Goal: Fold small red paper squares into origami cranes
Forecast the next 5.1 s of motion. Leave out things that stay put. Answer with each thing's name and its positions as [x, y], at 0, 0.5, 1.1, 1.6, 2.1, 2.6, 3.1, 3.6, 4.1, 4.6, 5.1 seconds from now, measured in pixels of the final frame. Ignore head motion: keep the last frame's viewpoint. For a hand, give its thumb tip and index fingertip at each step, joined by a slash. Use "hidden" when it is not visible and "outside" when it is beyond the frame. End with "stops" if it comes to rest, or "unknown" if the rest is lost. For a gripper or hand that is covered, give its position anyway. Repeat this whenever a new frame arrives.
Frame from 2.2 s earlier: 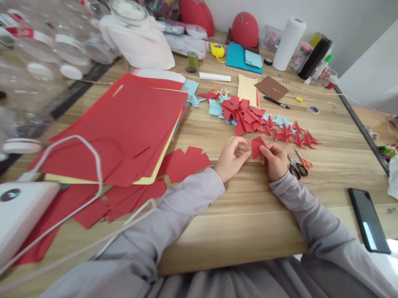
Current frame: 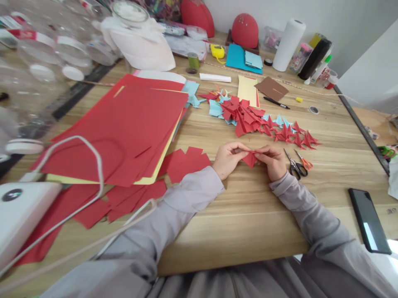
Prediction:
small folded red paper square: [250, 159] [251, 158] [252, 158] [251, 155] [254, 152] [254, 151] [254, 150] [253, 149] [253, 153] stops
left hand: [250, 153]/[249, 151] [252, 153]/[250, 152] [251, 154]/[250, 153] [248, 150]/[249, 146] [256, 159]/[256, 151] [256, 153]/[252, 150] [253, 149]/[250, 147] [252, 156]/[251, 138] [249, 153]/[253, 147] [252, 154]/[253, 151] [251, 154]/[252, 151]
right hand: [254, 154]/[257, 153] [249, 157]/[253, 149] [254, 157]/[256, 147] [256, 154]/[253, 152] [260, 150]/[257, 145] [257, 151]/[254, 144] [255, 154]/[253, 144] [257, 151]/[256, 143] [253, 154]/[253, 148] stops

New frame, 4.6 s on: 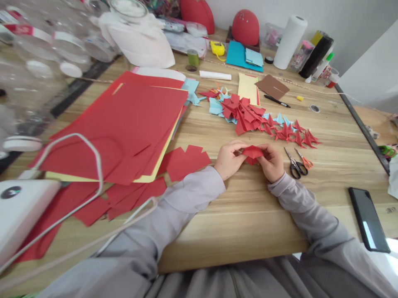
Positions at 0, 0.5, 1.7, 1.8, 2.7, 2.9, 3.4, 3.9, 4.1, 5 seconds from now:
left hand: [252, 152]/[253, 150] [251, 152]/[252, 150] [251, 152]/[252, 153] [252, 152]/[253, 151] [244, 140]/[249, 143] [247, 141]/[251, 143] [254, 151]/[256, 148] [252, 152]/[257, 151] [253, 152]/[258, 150] [252, 146]/[255, 151]

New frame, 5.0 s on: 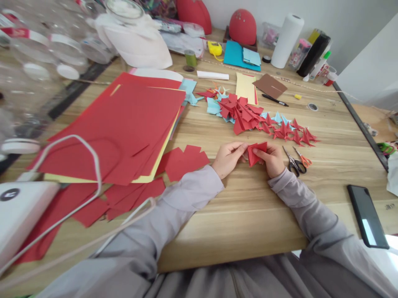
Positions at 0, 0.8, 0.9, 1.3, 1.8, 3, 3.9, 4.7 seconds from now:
left hand: [250, 145]/[253, 150] [253, 152]/[252, 150] [252, 151]/[251, 150] [252, 152]/[252, 152] [253, 154]/[256, 149] [247, 155]/[252, 152] [249, 154]/[245, 156] [255, 154]/[257, 153]

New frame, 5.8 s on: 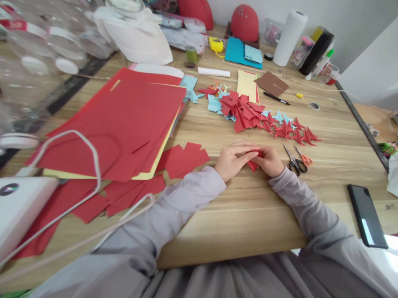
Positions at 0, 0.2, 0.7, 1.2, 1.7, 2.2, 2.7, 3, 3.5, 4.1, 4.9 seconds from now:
small folded red paper square: [254, 161] [254, 162] [252, 162] [254, 156] [254, 155] [256, 154] [253, 157] [251, 160] [255, 155] [252, 147] [250, 151]
left hand: [257, 153]/[261, 150] [258, 154]/[262, 152] [256, 148]/[255, 150] [253, 147]/[253, 146] [250, 143]/[252, 144] [252, 149]/[251, 146] [252, 148]/[252, 148] [254, 150]/[254, 151] [249, 151]/[251, 144] [247, 145]/[247, 140] [252, 147]/[250, 144]
right hand: [247, 155]/[248, 155] [247, 156]/[249, 157] [244, 158]/[247, 158] [246, 156]/[248, 158] [246, 155]/[248, 158] [249, 151]/[249, 153] [245, 155]/[246, 156] [243, 156]/[246, 158] [250, 150]/[248, 152] [260, 142]/[255, 153] [250, 149]/[249, 151]

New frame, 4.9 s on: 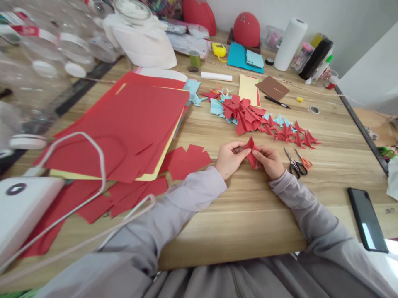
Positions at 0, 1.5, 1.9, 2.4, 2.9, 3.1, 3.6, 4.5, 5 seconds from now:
left hand: [253, 150]/[251, 147] [249, 149]/[249, 148] [248, 147]/[248, 147] [246, 142]/[246, 149] [253, 150]/[249, 151] [251, 144]/[246, 154] [251, 142]/[249, 149] [253, 148]/[248, 151] [253, 151]/[251, 145]

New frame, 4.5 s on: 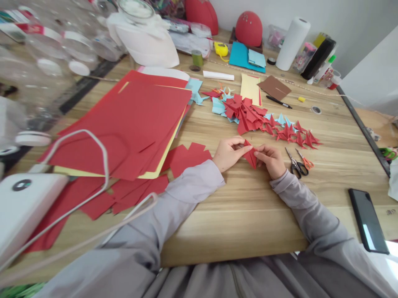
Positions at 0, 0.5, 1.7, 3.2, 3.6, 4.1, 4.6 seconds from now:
left hand: [254, 147]/[250, 150] [254, 151]/[252, 145] [251, 146]/[255, 149] [255, 150]/[253, 149] [256, 153]/[253, 151] [259, 154]/[255, 153] [259, 156]/[256, 157]
right hand: [253, 152]/[254, 154] [256, 149]/[255, 153] [257, 148]/[255, 149] [253, 153]/[255, 149] [255, 152]/[258, 154] [255, 152]/[257, 156] [260, 149]/[261, 159]

